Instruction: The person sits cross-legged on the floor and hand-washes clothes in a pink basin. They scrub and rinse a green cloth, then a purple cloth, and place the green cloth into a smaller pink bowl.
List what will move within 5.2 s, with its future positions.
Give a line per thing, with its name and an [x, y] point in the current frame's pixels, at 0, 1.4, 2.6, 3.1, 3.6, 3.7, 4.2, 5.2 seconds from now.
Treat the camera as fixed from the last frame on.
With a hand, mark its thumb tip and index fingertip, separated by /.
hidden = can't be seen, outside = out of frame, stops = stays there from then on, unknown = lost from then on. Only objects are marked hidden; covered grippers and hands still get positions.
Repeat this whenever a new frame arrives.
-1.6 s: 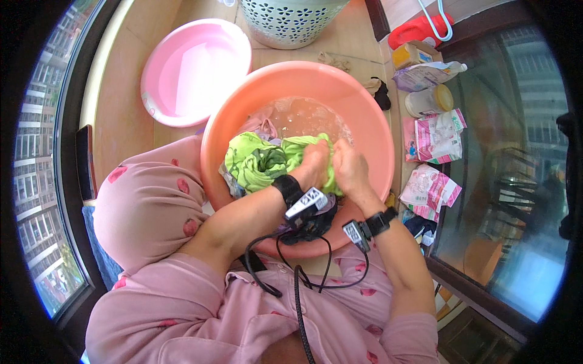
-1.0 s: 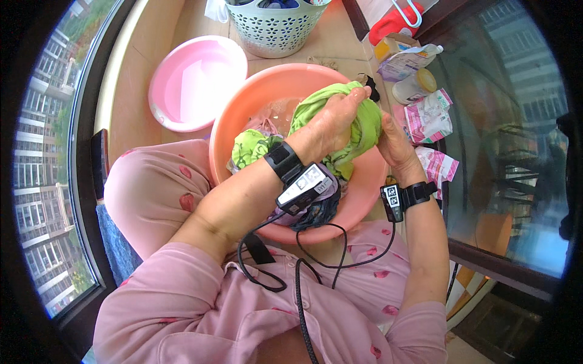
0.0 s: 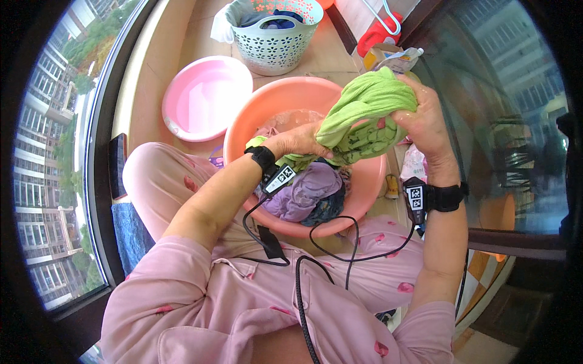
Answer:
green cloth: [360, 120] [297, 147] [294, 151] [300, 139] [306, 142] [306, 143] [296, 150] [311, 144]
left hand: [330, 162]/[343, 128] [295, 119]/[296, 127] [293, 131]/[289, 128] [299, 116]/[303, 120] [302, 118]/[304, 122] [300, 116]/[297, 116] [290, 119]/[291, 125] [312, 119]/[307, 121]
right hand: [392, 111]/[382, 83] [304, 136]/[303, 125] [309, 139]/[305, 125] [298, 115]/[300, 112] [310, 110]/[313, 117] [312, 117]/[316, 119] [302, 135]/[298, 123] [318, 114]/[321, 118]

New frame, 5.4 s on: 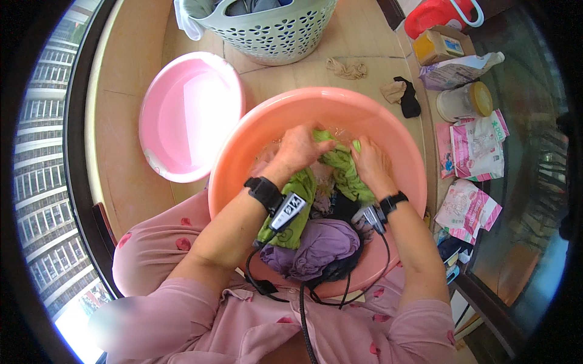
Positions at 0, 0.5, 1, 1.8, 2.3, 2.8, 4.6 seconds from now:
green cloth: [323, 173] [305, 176] [327, 182] [400, 308] [437, 294] [320, 233] hidden
left hand: [328, 147]/[318, 131] [297, 157]/[292, 142] [331, 160]/[343, 140] [313, 254]/[340, 149] [322, 213]/[311, 49] [328, 238]/[370, 152] [279, 138]/[300, 55]
right hand: [351, 150]/[359, 143] [331, 172]/[325, 144] [333, 172]/[333, 125] unknown

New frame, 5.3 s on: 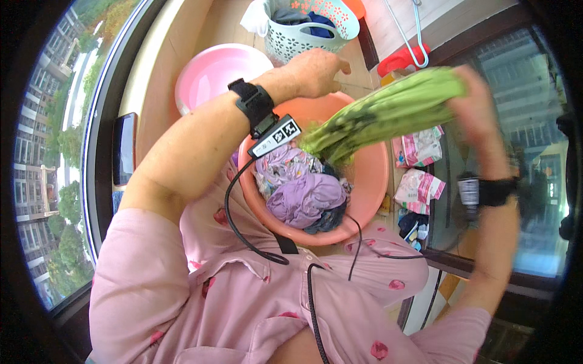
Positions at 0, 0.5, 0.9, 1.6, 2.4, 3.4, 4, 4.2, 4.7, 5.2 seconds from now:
green cloth: [387, 111] [347, 136] [326, 149] [404, 122] [397, 131] [376, 146] [360, 151] [357, 153] stops
left hand: [332, 86]/[343, 70] [338, 94]/[348, 78] [336, 107]/[346, 92] [400, 138]/[416, 86] [407, 118]/[402, 118] [387, 155]/[384, 147] [374, 157]/[372, 149] [370, 159]/[372, 150] stops

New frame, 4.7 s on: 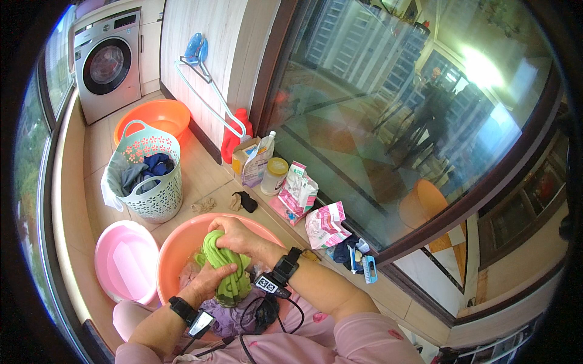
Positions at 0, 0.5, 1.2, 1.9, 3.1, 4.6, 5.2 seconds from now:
green cloth: [228, 266] [228, 267] [229, 253] [220, 255] [219, 265] [214, 255] [222, 274]
left hand: [236, 265]/[236, 254] [236, 266]/[237, 254] [241, 271]/[232, 247] [225, 262]/[226, 247] [232, 258]/[240, 257] [205, 249]/[232, 246] [228, 254]/[230, 253]
right hand: [214, 243]/[211, 234] [215, 244]/[211, 235] [221, 224]/[223, 214] [226, 232]/[214, 209] [206, 235]/[209, 232] [207, 227]/[183, 204] [204, 237]/[201, 239]

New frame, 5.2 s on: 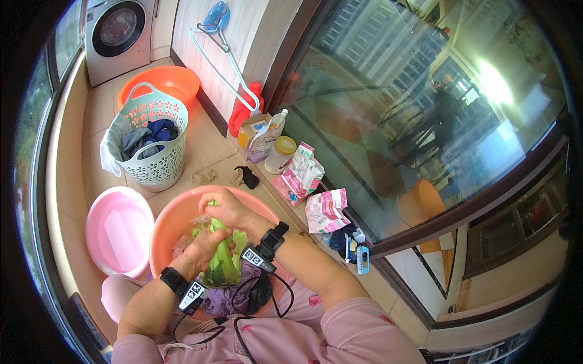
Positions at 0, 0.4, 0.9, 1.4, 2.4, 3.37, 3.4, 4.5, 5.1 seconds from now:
green cloth: [221, 250] [223, 259] [221, 260] [218, 233] [221, 254] [221, 242] [220, 241] [246, 211] [225, 225]
left hand: [231, 230]/[231, 229] [232, 239]/[229, 237] [233, 241]/[222, 233] [229, 228]/[227, 222] [235, 240]/[233, 241] [224, 231]/[207, 214] [222, 229]/[205, 213] [220, 210]/[246, 210] [241, 246]/[245, 240]
right hand: [207, 210]/[203, 212] [207, 217]/[209, 219] [210, 211]/[213, 215] [215, 176]/[224, 156] [208, 210]/[199, 209] [212, 194]/[210, 182] [214, 196]/[208, 185] [237, 216]/[225, 200] [218, 210]/[212, 190]

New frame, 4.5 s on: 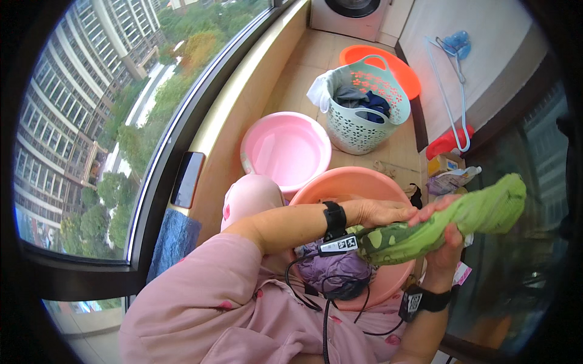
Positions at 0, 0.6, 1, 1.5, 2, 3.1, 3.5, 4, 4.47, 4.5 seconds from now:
green cloth: [437, 226] [395, 221] [362, 229] [379, 215] [420, 201] [360, 229] [373, 221] [393, 227] [370, 239] [369, 240]
left hand: [416, 209]/[423, 224] [393, 246]/[393, 244] [368, 250]/[358, 230] [387, 213]/[386, 215] [390, 211]/[401, 238] [376, 248]/[370, 232] [387, 215]/[388, 228] [387, 220]/[392, 247] [381, 256]/[378, 240] [377, 257]/[374, 240]
right hand: [446, 224]/[438, 205] [402, 206]/[408, 187] [376, 217]/[386, 208] [412, 190]/[401, 184] [447, 194]/[421, 154] [374, 213]/[392, 193] [412, 198]/[400, 188] [438, 199]/[428, 179] [393, 208]/[396, 199] [390, 210]/[393, 203]

